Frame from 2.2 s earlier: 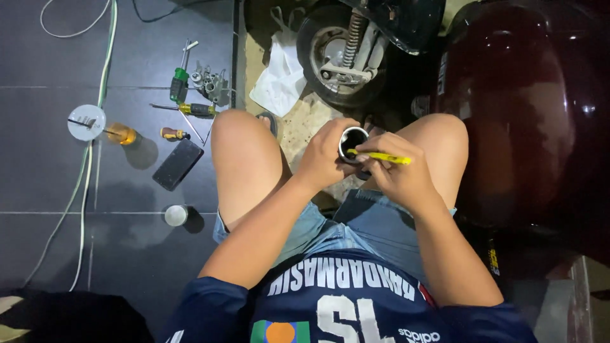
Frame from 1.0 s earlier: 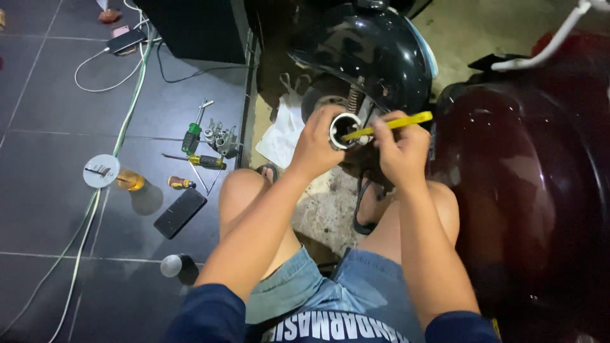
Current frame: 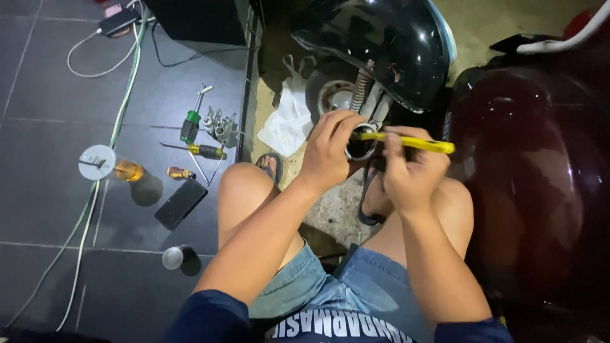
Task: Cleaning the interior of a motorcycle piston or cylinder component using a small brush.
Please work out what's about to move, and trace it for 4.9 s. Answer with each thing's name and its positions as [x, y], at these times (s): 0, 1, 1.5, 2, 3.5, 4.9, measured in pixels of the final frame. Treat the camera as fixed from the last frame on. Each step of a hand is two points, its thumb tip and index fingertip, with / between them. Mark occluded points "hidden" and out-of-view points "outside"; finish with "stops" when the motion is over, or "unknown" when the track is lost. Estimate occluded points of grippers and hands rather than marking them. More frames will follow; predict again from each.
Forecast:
metal piston: [361, 142] [362, 144] [362, 146] [362, 145] [369, 150] [365, 159]
yellow toothbrush: [404, 141] [396, 151] [399, 152] [395, 156] [403, 163] [408, 168]
left hand: [360, 134]/[372, 115] [373, 150]/[366, 122] [369, 149]/[367, 120] [372, 156]/[367, 123] [377, 161]/[375, 128] [382, 177]/[377, 139]
right hand: [391, 133]/[384, 133] [385, 143]/[380, 146] [384, 147]/[381, 145] [382, 151]/[376, 148] [392, 158]/[386, 156] [393, 169]/[383, 164]

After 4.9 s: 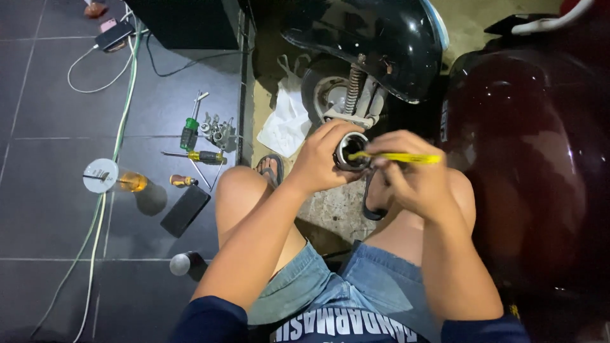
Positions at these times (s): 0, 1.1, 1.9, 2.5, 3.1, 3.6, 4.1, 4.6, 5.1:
metal piston: [353, 152] [388, 159] [403, 167] [427, 192] [386, 164] [384, 164] [393, 175] [401, 193] [401, 190]
yellow toothbrush: [393, 157] [416, 167] [429, 177] [459, 221] [403, 156] [424, 168] [435, 187] [446, 213] [444, 206]
left hand: [371, 168]/[363, 130] [405, 175]/[407, 140] [419, 190]/[423, 155] [438, 224]/[433, 196] [393, 186]/[389, 160] [394, 183]/[387, 163] [399, 196]/[404, 163] [397, 215]/[417, 175] [409, 215]/[417, 174]
right hand: [378, 159]/[369, 154] [395, 167]/[391, 160] [404, 174]/[415, 160] [457, 229]/[452, 210] [462, 313]/[481, 304] [450, 336]/[477, 317] [474, 295]/[493, 277] [426, 221]/[429, 208] [428, 212]/[433, 199]

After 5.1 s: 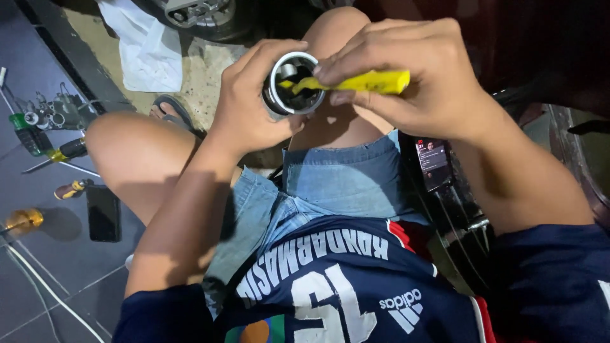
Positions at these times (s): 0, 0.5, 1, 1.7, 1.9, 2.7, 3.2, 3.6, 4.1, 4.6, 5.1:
metal piston: [295, 84] [302, 84] [276, 75] [203, 23] [152, 2] [131, 19] [166, 37] [174, 37] [162, 27] [177, 30] [186, 30]
yellow toothbrush: [348, 83] [356, 68] [342, 63] [268, 59] outside [193, 49] [206, 65] [208, 43] [210, 46] [221, 64] [230, 61]
left hand: [319, 111]/[304, 50] [308, 114]/[311, 48] [305, 96]/[273, 37] [252, 25]/outside [223, 1]/outside [191, 27]/outside [195, 39]/outside [203, 39]/outside [205, 33]/outside [206, 69]/outside [207, 76]/outside
right hand: [334, 100]/[330, 81] [341, 82]/[333, 65] [338, 78]/[318, 60] [250, 65]/[257, 42] outside [178, 65]/[169, 38] [191, 77]/[177, 52] [190, 60]/[183, 20] [191, 60]/[194, 25] [198, 78]/[200, 50] [199, 74]/[203, 47]

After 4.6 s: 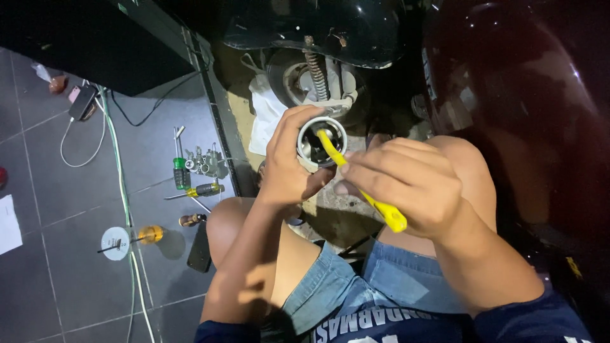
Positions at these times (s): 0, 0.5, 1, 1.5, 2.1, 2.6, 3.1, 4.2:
yellow toothbrush: [358, 183] [366, 183] [379, 165] [372, 158] [350, 163] [372, 164] [372, 165] [443, 143]
left hand: [332, 168]/[321, 113] [331, 173]/[328, 112] [337, 165]/[328, 114] [343, 149]/[324, 112] [344, 147]/[315, 108] [357, 150]/[321, 108] [355, 153]/[325, 111] [345, 150]/[323, 107]
right hand: [338, 189]/[346, 173] [339, 186]/[350, 172] [348, 168]/[359, 148] [358, 151]/[353, 146] [336, 157]/[330, 152] [358, 162]/[353, 153] [355, 160]/[349, 155] [428, 140]/[439, 126]

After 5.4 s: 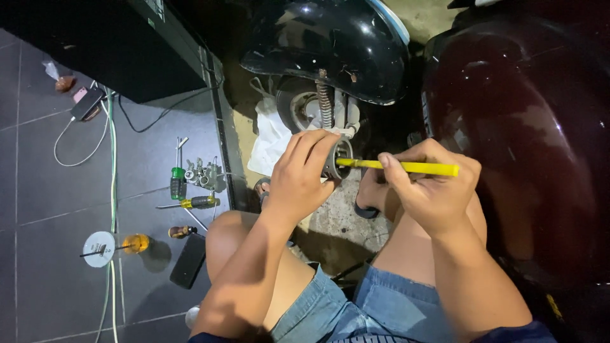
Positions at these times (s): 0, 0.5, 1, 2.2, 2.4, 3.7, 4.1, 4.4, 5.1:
yellow toothbrush: [398, 167] [377, 189] [384, 188] [381, 201] [407, 178] [413, 187] [384, 207] [400, 191] [383, 197]
left hand: [333, 163]/[339, 133] [332, 158]/[335, 132] [333, 173]/[341, 136] [329, 176]/[344, 137] [343, 162]/[344, 137] [331, 162]/[338, 129] [343, 175]/[348, 131] [338, 163]/[349, 132] [348, 184]/[346, 138]
right hand: [386, 155]/[394, 163] [362, 194]/[362, 186] [364, 188]/[366, 184] [363, 198]/[367, 199] [394, 170]/[391, 183] [411, 181]/[406, 178] [368, 207]/[363, 196] [388, 187]/[389, 189] [368, 208]/[362, 193]

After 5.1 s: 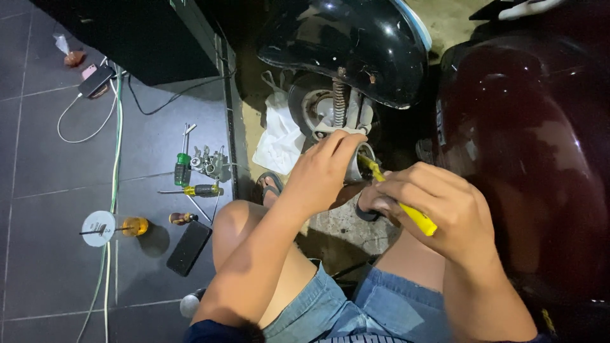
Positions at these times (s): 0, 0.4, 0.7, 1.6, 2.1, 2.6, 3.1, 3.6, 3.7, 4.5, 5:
metal piston: [359, 163] [355, 171] [357, 171] [355, 178] [351, 173] [354, 171] stops
yellow toothbrush: [396, 197] [407, 197] [430, 190] [422, 188] [398, 203] [395, 197] [396, 198] [390, 201] [409, 189] [415, 188] [407, 188]
left hand: [357, 183]/[361, 137] [352, 194]/[361, 147] [354, 183]/[361, 148] [351, 192]/[363, 155] [334, 167]/[355, 149] [335, 163]/[359, 146] [336, 179]/[358, 145] [341, 162]/[359, 146] [344, 170]/[360, 146] [352, 171]/[364, 140] [345, 161]/[362, 141]
right hand: [379, 207]/[376, 191] [391, 203]/[394, 191] [420, 185]/[419, 183] [405, 185]/[402, 196] [381, 199]/[384, 208] [379, 196]/[379, 197] [379, 195]/[379, 195] [373, 200]/[378, 203] [390, 185]/[394, 192] [387, 189]/[395, 188] [383, 186]/[382, 187]

